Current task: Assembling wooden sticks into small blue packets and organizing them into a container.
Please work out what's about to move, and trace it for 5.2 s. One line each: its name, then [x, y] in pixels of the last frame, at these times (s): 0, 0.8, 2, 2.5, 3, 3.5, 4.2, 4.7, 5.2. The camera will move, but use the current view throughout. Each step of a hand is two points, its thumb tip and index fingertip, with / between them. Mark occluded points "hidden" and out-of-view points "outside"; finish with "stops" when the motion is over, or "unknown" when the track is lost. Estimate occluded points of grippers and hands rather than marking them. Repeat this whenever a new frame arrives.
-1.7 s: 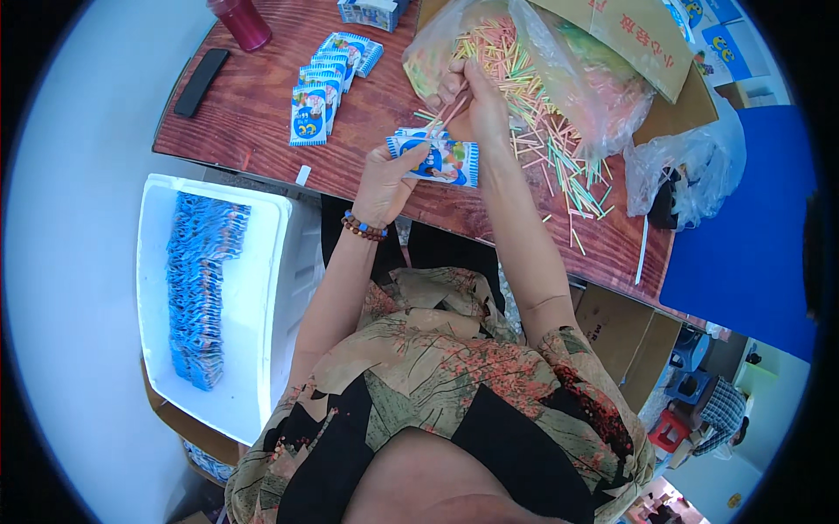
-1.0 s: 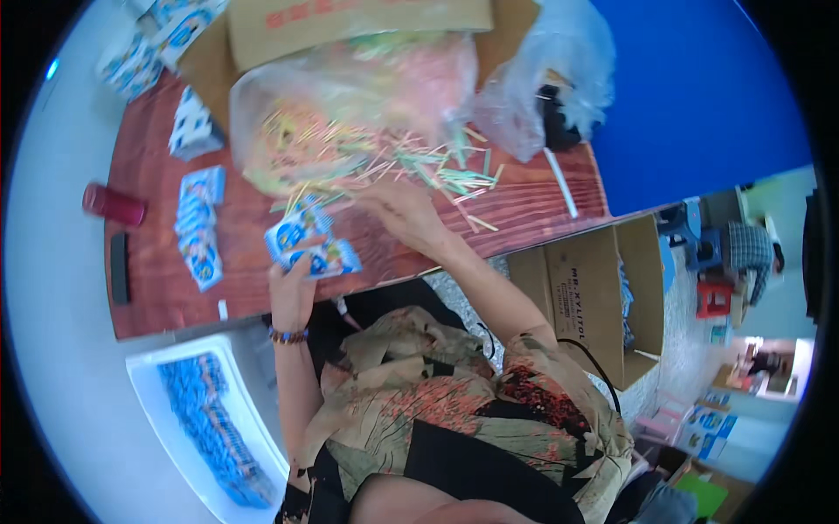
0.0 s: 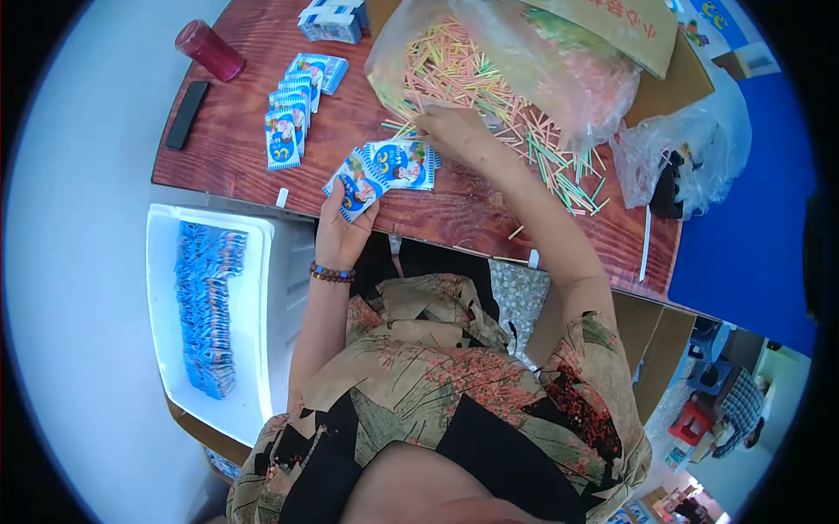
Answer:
small blue printed packet: [355, 183] [361, 180] [349, 183] [338, 184] [283, 147] [292, 116] [284, 146] stops
small blue printed packet: [400, 164] [400, 164] [400, 164] [400, 164] [400, 164] [400, 164] [387, 161] [382, 155] [380, 161]
left hand: [335, 181]/[349, 170] [338, 178]/[356, 168] [332, 180]/[351, 165] [324, 180]/[344, 161] [272, 174]/[256, 169] [317, 135]/[264, 121] [373, 163]/[350, 150] [376, 148]/[371, 135] [366, 156]/[368, 151]
right hand: [427, 134]/[426, 129] [476, 147]/[481, 146] [369, 159]/[365, 152] [351, 170]/[351, 163] [285, 131]/[296, 123] [376, 128]/[375, 121] [409, 157]/[419, 138] [411, 145]/[406, 142] [409, 154]/[409, 156]

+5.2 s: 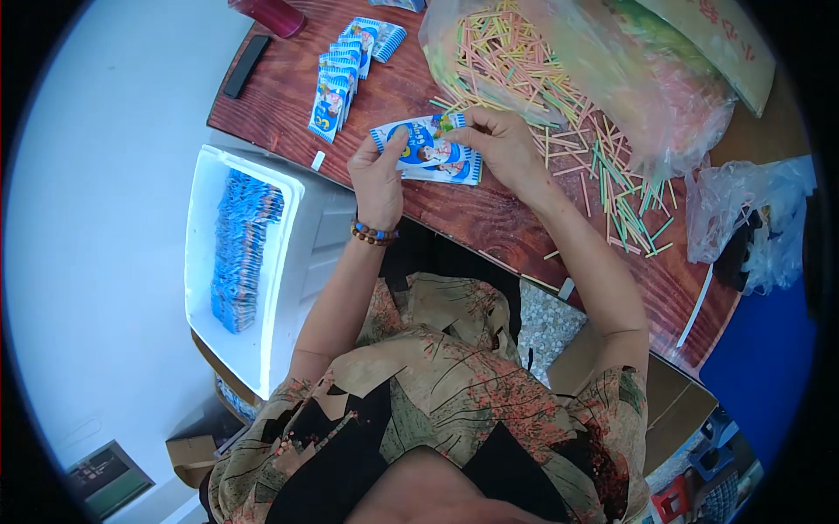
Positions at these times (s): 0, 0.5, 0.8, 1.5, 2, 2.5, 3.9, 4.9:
small blue printed packet: [419, 140] [366, 165] [368, 169] [390, 168] [392, 166] [389, 163] [402, 134] [401, 114]
bunch of pastel sticks: hidden hidden hidden hidden [570, 36] [557, 22] [465, 103] [405, 98]
left hand: [401, 132]/[406, 127] [366, 143]/[379, 146] [371, 144]/[389, 146] [381, 153]/[394, 152] [379, 151]/[394, 150] [376, 149]/[390, 148] [375, 131]/[396, 132] [377, 114]/[403, 104]
right hand: [451, 138]/[453, 140] [434, 146]/[436, 140] [409, 185]/[399, 153] [561, 83]/[553, 63] [556, 71]/[556, 57] [561, 46]/[559, 32] [474, 86]/[451, 64] [420, 74]/[397, 53]

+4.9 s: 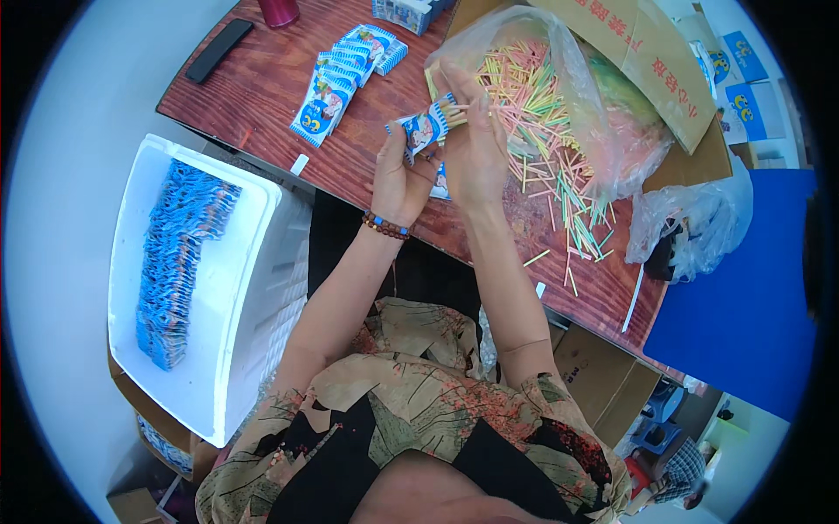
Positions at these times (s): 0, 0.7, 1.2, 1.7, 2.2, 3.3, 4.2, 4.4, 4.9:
small blue printed packet: [423, 128] [420, 114] [389, 120] [327, 113] [312, 121] stops
small blue printed packet: [440, 181] [440, 181] [440, 181] [440, 181] [440, 181] [422, 154] [414, 173] [409, 171] [418, 170]
left hand: [391, 124]/[418, 119] [386, 120]/[404, 109] [353, 121]/[379, 107] [309, 134]/[283, 122] [377, 151]/[357, 128] [408, 144]/[412, 136] [389, 159]/[397, 156] [384, 156]/[398, 160] [385, 155]/[400, 164]
right hand: [482, 98]/[452, 72] [513, 61]/[471, 44] [406, 109]/[400, 107] [333, 105]/[336, 106] [503, 115]/[514, 114] [442, 152]/[439, 143] [435, 170]/[431, 168] [466, 165]/[457, 165] [439, 189]/[430, 171]

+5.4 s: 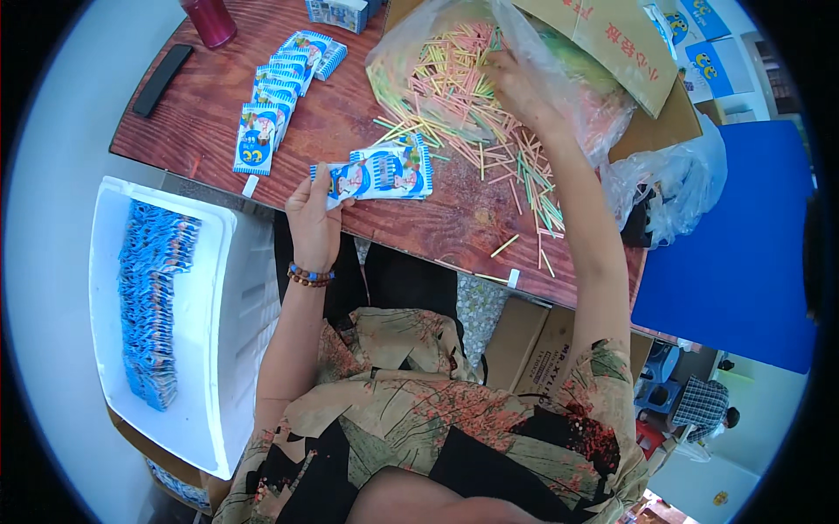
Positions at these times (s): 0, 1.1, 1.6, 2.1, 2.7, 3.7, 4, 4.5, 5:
small blue printed packet: [350, 179] [348, 176] [337, 171] [341, 123] [392, 123] [394, 136] [384, 127] [382, 103] [368, 107]
bunch of pastel sticks: hidden [488, 53] [492, 52] [428, 98] [483, 91] [454, 125] [434, 106] [410, 73] hidden
left hand: [319, 169]/[338, 170] [318, 167]/[336, 168] [310, 168]/[329, 169] [317, 134]/[339, 135] [356, 119]/[376, 128] [356, 134]/[382, 136] [356, 121]/[378, 117] [351, 109]/[376, 98] [341, 113]/[363, 98]
right hand: [501, 81]/[488, 69] [483, 71]/[484, 50] [483, 52]/[474, 56] [441, 68]/[425, 76] [485, 75]/[450, 76] [471, 111]/[440, 88] [432, 88]/[410, 76] [424, 49]/[385, 49] [378, 64]/[358, 55]

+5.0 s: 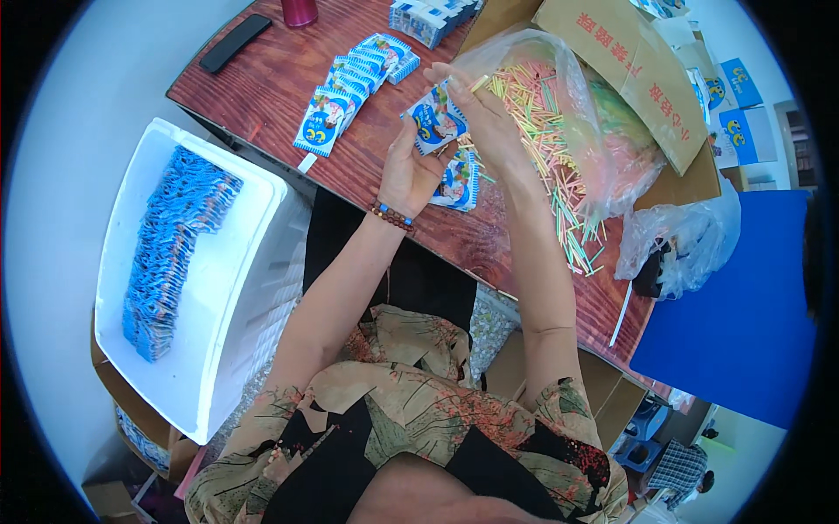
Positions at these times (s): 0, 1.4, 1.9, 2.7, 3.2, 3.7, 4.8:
small blue printed packet: [437, 117] [426, 122] [439, 154] [355, 136] [333, 113] [326, 129] [326, 129]
left hand: [409, 116]/[430, 108] [397, 126]/[413, 116] [430, 150]/[437, 142] [329, 142]/[326, 132] [345, 137]/[300, 99] [367, 141]/[338, 109] [422, 170]/[411, 154]
right hand: [457, 80]/[437, 69] [573, 123]/[550, 120] [705, 253]/[700, 246] [375, 134]/[378, 124] [422, 133]/[423, 123] [540, 260]/[542, 249] [543, 212]/[558, 194]

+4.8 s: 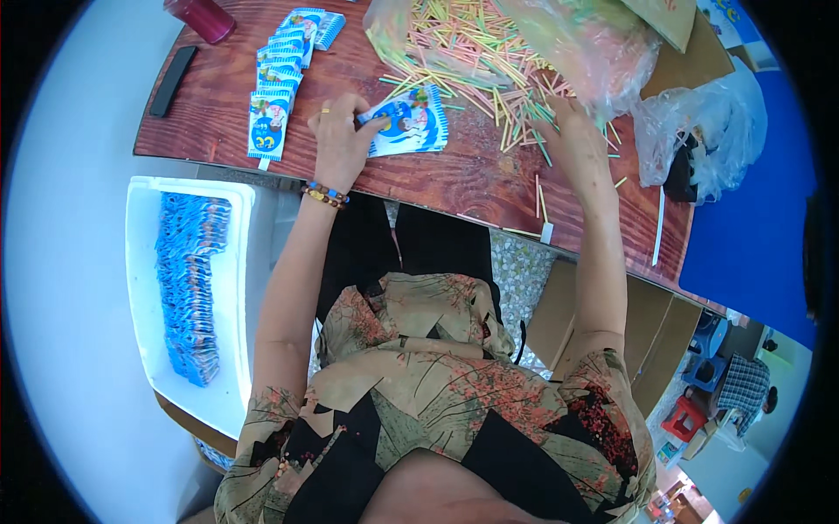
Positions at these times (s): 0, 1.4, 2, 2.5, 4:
small blue printed packet: [400, 121] [390, 131] [383, 131] [375, 133] [375, 134]
bunch of pastel sticks: hidden hidden hidden [547, 119] [550, 100]
left hand: [385, 123]/[366, 111] [358, 123]/[369, 119] [349, 130]/[365, 131] [340, 134]/[355, 130] [342, 133]/[353, 125]
right hand: [535, 128]/[547, 103] [427, 115]/[421, 113] [510, 122]/[519, 99] [531, 130]/[559, 118] [538, 101]/[533, 99]

